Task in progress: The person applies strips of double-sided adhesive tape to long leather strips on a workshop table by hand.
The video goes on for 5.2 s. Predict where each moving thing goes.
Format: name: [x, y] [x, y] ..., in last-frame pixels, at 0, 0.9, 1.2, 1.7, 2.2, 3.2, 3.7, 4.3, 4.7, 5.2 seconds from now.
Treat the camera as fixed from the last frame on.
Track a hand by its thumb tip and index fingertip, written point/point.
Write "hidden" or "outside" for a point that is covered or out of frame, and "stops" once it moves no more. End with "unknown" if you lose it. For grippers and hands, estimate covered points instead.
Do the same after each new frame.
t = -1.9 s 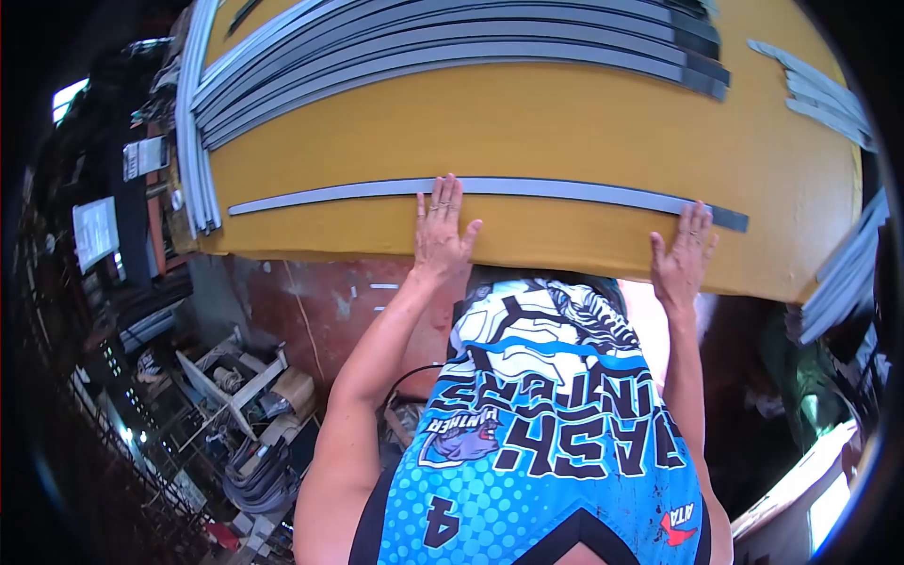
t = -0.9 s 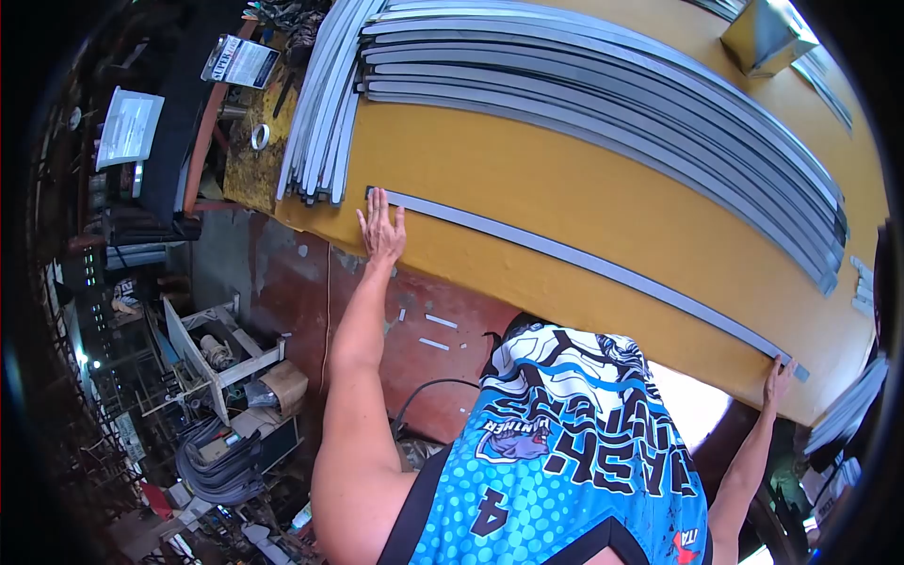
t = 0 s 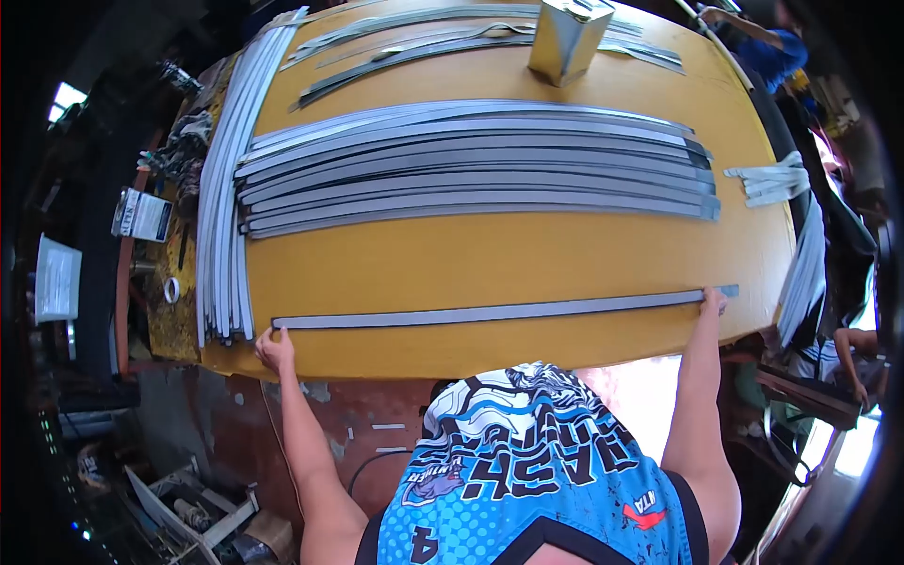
grey strip with black edging: [508, 309] [495, 193] [509, 209] [495, 239] stops
left hand: [283, 327]/[270, 328] [215, 222]/[225, 222] [267, 221]/[244, 242] [493, 294]/[485, 282] [521, 305]/[526, 300] [426, 272]/[422, 285] [363, 88]/[357, 75] [344, 84]/[339, 74] [345, 87]/[346, 74] [345, 85]/[348, 74]
right hand: [702, 283]/[708, 294] [733, 188]/[729, 187] [686, 211]/[693, 225] [561, 284]/[558, 287] [549, 310]/[516, 308] [493, 282]/[492, 276] [469, 258]/[471, 257] stops

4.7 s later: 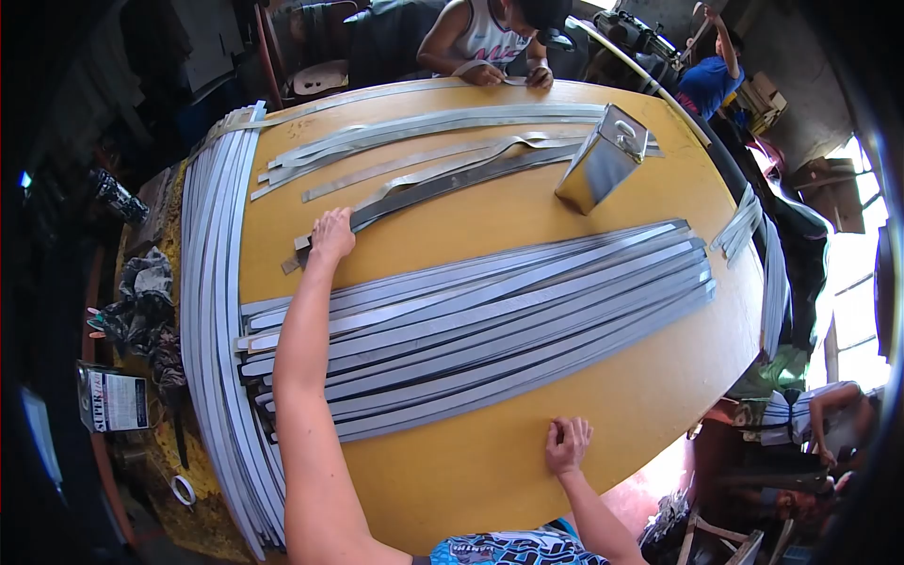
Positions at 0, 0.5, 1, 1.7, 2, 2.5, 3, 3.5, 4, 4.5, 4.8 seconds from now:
long black leather strip: [473, 175] [472, 178] [477, 175] [483, 170] [508, 109] [526, 100] [521, 119] [559, 45] [601, 89] [622, 110] [610, 132]
pair of tan and dark leather strips: [473, 179] [472, 182] [477, 179] [488, 166] [535, 98] [562, 97] [553, 115] [567, 56] [613, 97] [631, 134] [622, 166]
left hand: [352, 233]/[349, 214] [352, 231]/[350, 213] [348, 229]/[347, 214] [397, 126]/[395, 139] [458, 16]/[459, 17] outside outside [553, 38]/[524, 31] [566, 136]/[550, 114] [481, 157]/[469, 147] [417, 226]/[403, 205]

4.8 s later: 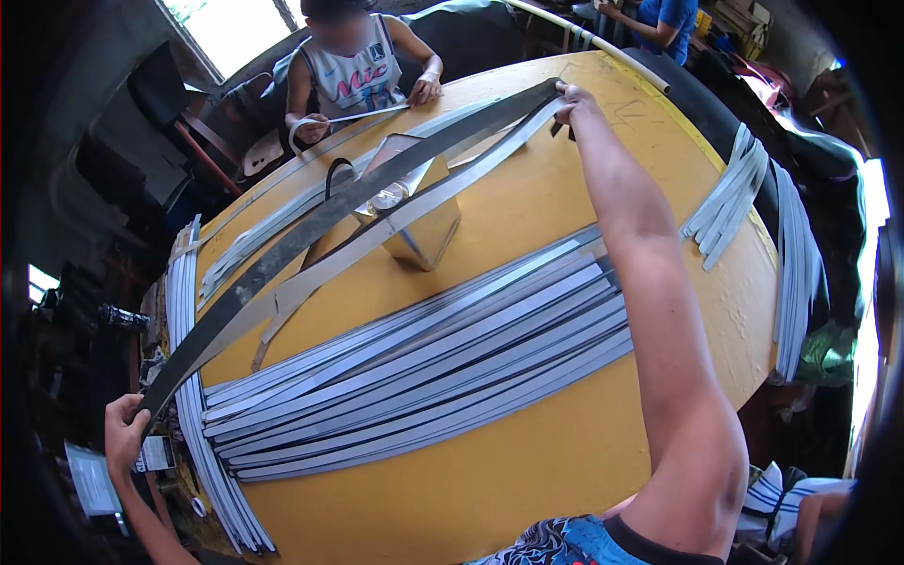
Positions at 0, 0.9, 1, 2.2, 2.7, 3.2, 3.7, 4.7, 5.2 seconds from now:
long black leather strip: [360, 192] [423, 221] [427, 247] [516, 416] [511, 454] [495, 479] stops
pair of tan and dark leather strips: [379, 232] [434, 243] [438, 266] [525, 431] [519, 466] [497, 487] stops
long tan leather strip: [348, 232] [348, 232] [348, 232] [348, 232] [348, 232] [407, 209] [386, 223] [328, 278] [328, 278]
left hand: [143, 411]/[142, 400] [169, 438]/[170, 428] [174, 448]/[174, 437] [288, 536]/[288, 528] [287, 506]/[281, 497] [268, 358]/[257, 347] [238, 347]/[236, 341] [283, 426]/[276, 415] [431, 531]/[417, 513]
right hand: [554, 76]/[548, 77] [639, 81]/[633, 77] [647, 90]/[640, 86] [737, 234]/[730, 229] [728, 336]/[754, 335] [595, 467]/[615, 460] [577, 481]/[590, 474] [579, 480]/[595, 474] [629, 453]/[640, 446]

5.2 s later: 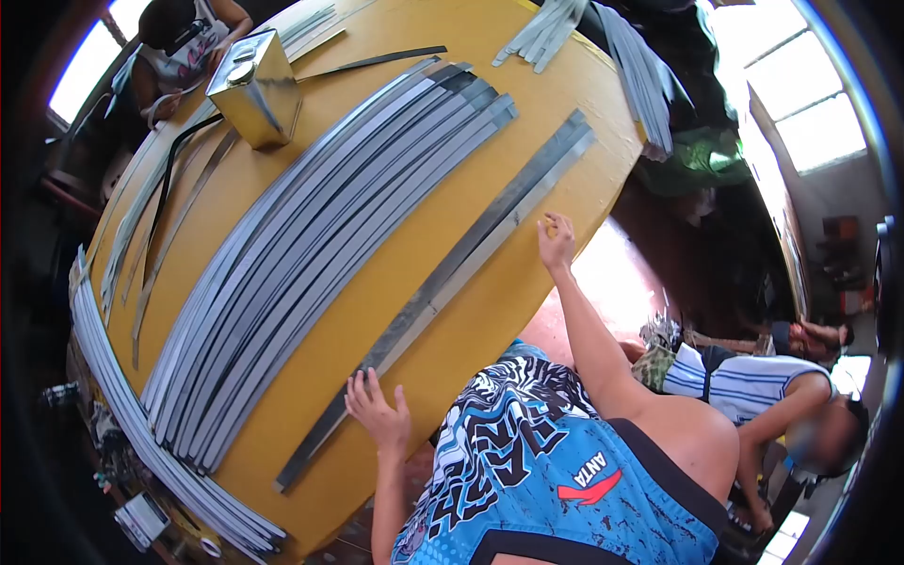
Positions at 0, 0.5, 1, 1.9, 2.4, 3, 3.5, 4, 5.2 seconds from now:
long black leather strip: [431, 288] [431, 288] [407, 290] [406, 268] [400, 312] [421, 351] [438, 379] [447, 375] [440, 358]
left hand: [396, 388]/[370, 371] [374, 372]/[354, 362] [323, 406]/[313, 426] [289, 416]/[293, 406] [285, 499]/[303, 499] [306, 536]/[307, 531] [308, 531]/[278, 529] [303, 530]/[275, 522] [304, 556]/[276, 541]
right hand: [538, 223]/[545, 215] [540, 172]/[543, 157] [498, 213]/[485, 199] [544, 163]/[536, 143] [540, 158]/[530, 127] [619, 141]/[606, 134] [608, 150]/[591, 143] [618, 153]/[601, 147] [623, 170]/[609, 162]

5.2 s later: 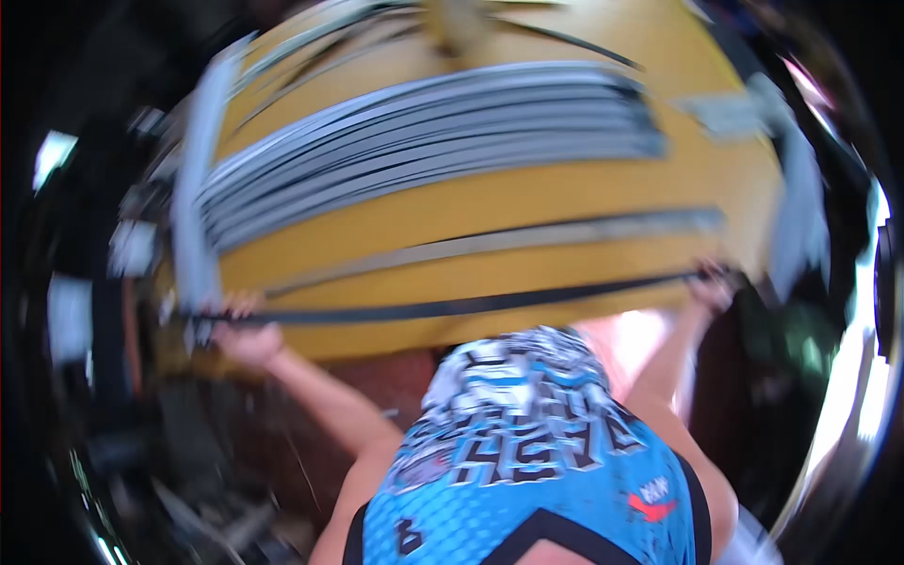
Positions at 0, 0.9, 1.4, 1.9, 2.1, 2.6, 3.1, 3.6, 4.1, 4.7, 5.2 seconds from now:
long black leather strip: [466, 307] [427, 284] [477, 294] [504, 286] stops
light grey strip: hidden hidden hidden hidden hidden hidden hidden hidden [756, 107] [774, 108] [820, 124]
left hand: [217, 332]/[210, 305] [220, 327]/[214, 294] [253, 326]/[257, 327] [351, 305]/[329, 299] [394, 307]/[374, 297] [387, 296]/[365, 286] [502, 278]/[490, 270] [534, 276]/[529, 282] [537, 275]/[531, 282] [532, 275]/[527, 283] [528, 274]/[523, 284]
right hand: [727, 268]/[720, 254] [751, 258]/[745, 237] [749, 248]/[750, 247] [658, 256]/[680, 257] [642, 257]/[661, 258] [656, 244]/[665, 247] [703, 151]/[704, 156] [695, 110]/[694, 106] [698, 105]/[693, 105] [717, 99]/[718, 94] [812, 104]/[812, 108]

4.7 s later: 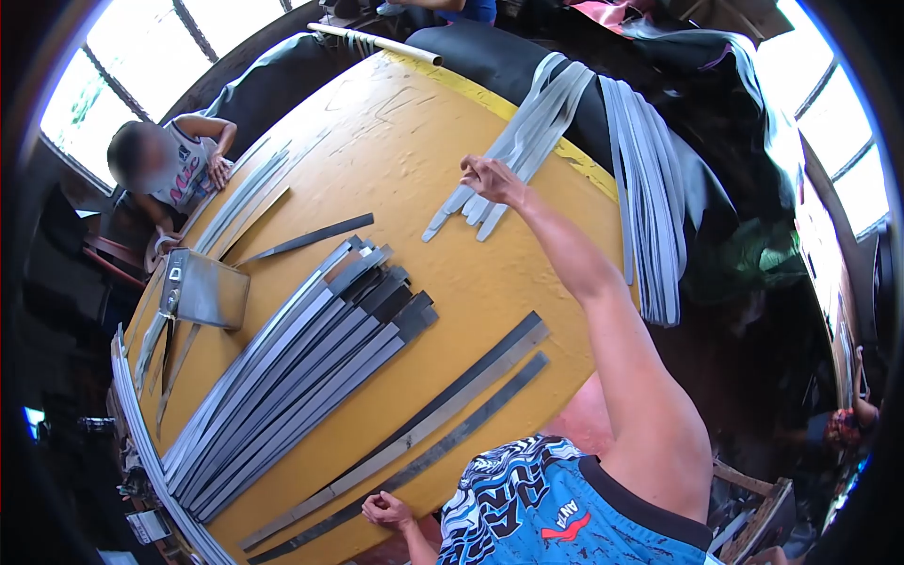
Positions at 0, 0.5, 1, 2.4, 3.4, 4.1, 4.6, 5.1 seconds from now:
light grey strip: [544, 113] [623, 60] [704, 80] outside [282, 547] [371, 535] [360, 515] [389, 522]
left hand: [382, 492]/[380, 500] [379, 492]/[380, 500] [373, 489]/[375, 494] [339, 556]/[290, 538] outside [284, 561]/[280, 560] [284, 557]/[283, 555] [309, 552]/[315, 549]
right hand: [465, 179]/[464, 169] [597, 46]/[601, 49] unknown

